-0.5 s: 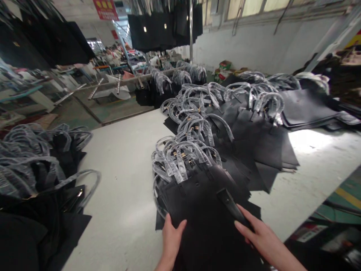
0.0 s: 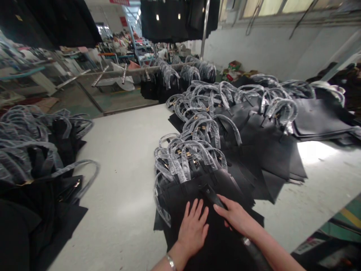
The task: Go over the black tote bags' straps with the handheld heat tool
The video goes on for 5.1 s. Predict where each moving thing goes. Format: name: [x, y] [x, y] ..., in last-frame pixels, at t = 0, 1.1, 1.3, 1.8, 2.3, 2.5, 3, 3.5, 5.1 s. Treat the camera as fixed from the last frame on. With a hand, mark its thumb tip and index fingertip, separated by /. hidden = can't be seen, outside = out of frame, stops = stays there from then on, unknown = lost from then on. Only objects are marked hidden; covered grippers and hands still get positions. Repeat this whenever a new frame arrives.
black handheld heat tool with hose: [220, 205] [233, 191] [245, 189] [244, 187] [244, 195] [247, 200] [313, 266] outside [181, 223]
left hand: [207, 225]/[210, 207] [207, 223]/[209, 207] [208, 224]/[209, 207] [206, 226]/[210, 210] [208, 246]/[211, 227] [208, 244]/[211, 226] [205, 242]/[211, 226] [206, 243]/[211, 227] [221, 252]/[218, 227]
right hand: [215, 203]/[213, 195] [225, 185]/[224, 178] [235, 178]/[235, 178] [236, 177]/[238, 180] [238, 186]/[237, 189] [237, 188]/[236, 190] [305, 256]/[298, 243] [283, 262]/[276, 249] [182, 232]/[180, 211]

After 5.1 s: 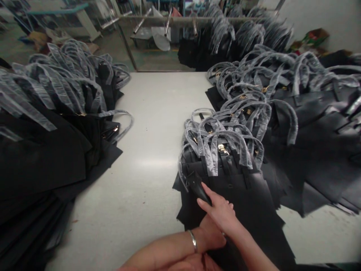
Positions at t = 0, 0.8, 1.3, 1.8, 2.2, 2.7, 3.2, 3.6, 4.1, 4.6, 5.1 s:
black handheld heat tool with hose: [202, 194] [202, 194] [216, 207] [213, 205] [214, 205] [212, 205] [208, 203] [204, 201] [197, 180] [201, 184] [203, 179]
black tote bag with wrapped strap: [234, 222] [234, 222] [234, 222] [234, 222] [234, 222] [234, 222] [234, 222] [234, 222] [234, 222] [226, 205] [227, 205]
left hand: [232, 231]/[236, 212] [232, 231]/[236, 213] [190, 186]/[194, 185] [197, 180]/[194, 182] [192, 180]/[190, 180] [194, 182]/[196, 185] [197, 203]/[194, 206] [197, 203]/[194, 204] [198, 204]/[194, 205] [191, 175]/[189, 170] [193, 176]/[193, 169]
right hand: [203, 201]/[203, 184] [204, 202]/[205, 185] [217, 217]/[215, 198] [214, 213]/[212, 195] [215, 213]/[213, 195] [214, 214]/[213, 195] [208, 210]/[207, 193] [204, 206]/[204, 191] [193, 181]/[198, 173] [197, 187]/[201, 176] [199, 180]/[203, 171]

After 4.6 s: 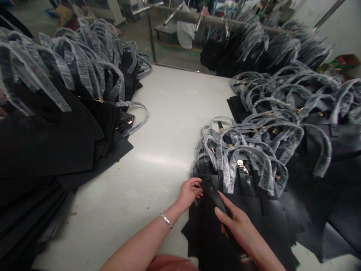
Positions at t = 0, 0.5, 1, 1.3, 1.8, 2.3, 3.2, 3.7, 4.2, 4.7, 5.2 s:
black handheld heat tool with hose: [218, 203] [223, 199] [227, 195] [230, 190] [228, 223] [231, 216] [273, 263] outside [284, 260] outside outside
black tote bag with wrapped strap: [245, 235] [246, 235] [244, 233] [243, 233] [242, 241] [239, 236] [258, 229] [234, 227] [236, 245] [234, 247] [227, 238]
left hand: [205, 189]/[202, 182] [209, 192]/[207, 182] [210, 191]/[208, 180] [210, 191]/[208, 182] [210, 202]/[205, 189] [208, 203]/[206, 189] unknown
right hand: [215, 207]/[216, 192] [222, 202]/[220, 188] [226, 202]/[224, 188] [227, 194]/[226, 181] [231, 231]/[226, 210] [235, 231]/[230, 206] unknown

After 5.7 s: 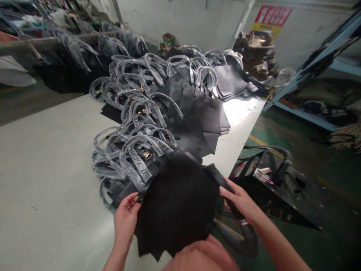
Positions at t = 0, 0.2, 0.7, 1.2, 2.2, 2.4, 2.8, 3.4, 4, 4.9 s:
black handheld heat tool with hose: [224, 188] [234, 196] [215, 191] [190, 170] [208, 177] [206, 178] [202, 181] [193, 173] [194, 167] [198, 177]
left hand: [142, 200]/[137, 193] [145, 200]/[137, 194] [142, 198]/[140, 197] [141, 201]/[142, 193] [180, 164]/[180, 167] [181, 164]/[181, 167] [175, 159]/[177, 161] [172, 166]/[177, 159] [173, 166]/[178, 161] [174, 169]/[174, 161]
right hand: [219, 187]/[218, 176] [229, 196]/[231, 186] [214, 194]/[214, 182] [184, 169]/[181, 161] [206, 178]/[207, 169] [205, 181]/[206, 171] [200, 183]/[200, 172] [189, 171]/[187, 164] [191, 168]/[190, 160] [199, 181]/[197, 171]

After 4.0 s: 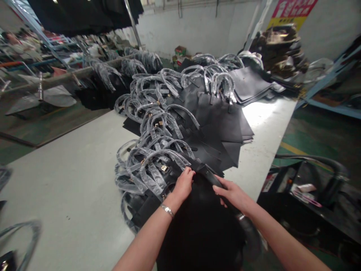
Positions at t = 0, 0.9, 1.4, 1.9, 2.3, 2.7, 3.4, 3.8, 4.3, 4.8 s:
black handheld heat tool with hose: [216, 184] [221, 196] [250, 192] [292, 197] [225, 207] [209, 191] [198, 201] [194, 229] [206, 207] [243, 208]
black tote bag with wrapped strap: [200, 224] [200, 223] [205, 223] [218, 226] [194, 233] [194, 233] [194, 233] [194, 233] [194, 233] [190, 261]
left hand: [191, 180]/[197, 174] [193, 183]/[192, 174] [190, 172]/[189, 175] [163, 206]/[170, 209] [197, 230]/[200, 217] [205, 233]/[205, 218] [205, 236]/[207, 223] [209, 244]/[211, 240] [179, 210]/[172, 199] [162, 224]/[158, 230]
right hand: [213, 186]/[211, 175] [223, 202]/[219, 187] [254, 204]/[242, 181] [301, 212]/[287, 190] [224, 211]/[220, 194] [209, 196]/[209, 181] [196, 211]/[196, 191] [195, 239]/[189, 216] [208, 222]/[206, 196] [240, 213]/[239, 194]

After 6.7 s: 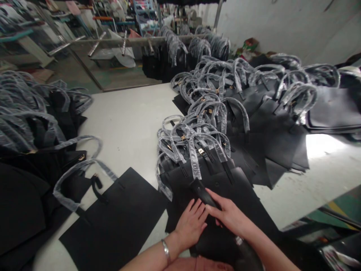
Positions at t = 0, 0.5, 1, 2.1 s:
black handheld heat tool with hose: [207, 200] [198, 204] [257, 195] [283, 209]
left hand: [208, 225]/[210, 211] [206, 223]/[209, 218] [198, 199]/[199, 187] [199, 183]/[199, 174]
right hand: [205, 205]/[202, 189] [196, 211]/[192, 192] [249, 182]/[247, 180] [278, 203]/[275, 193]

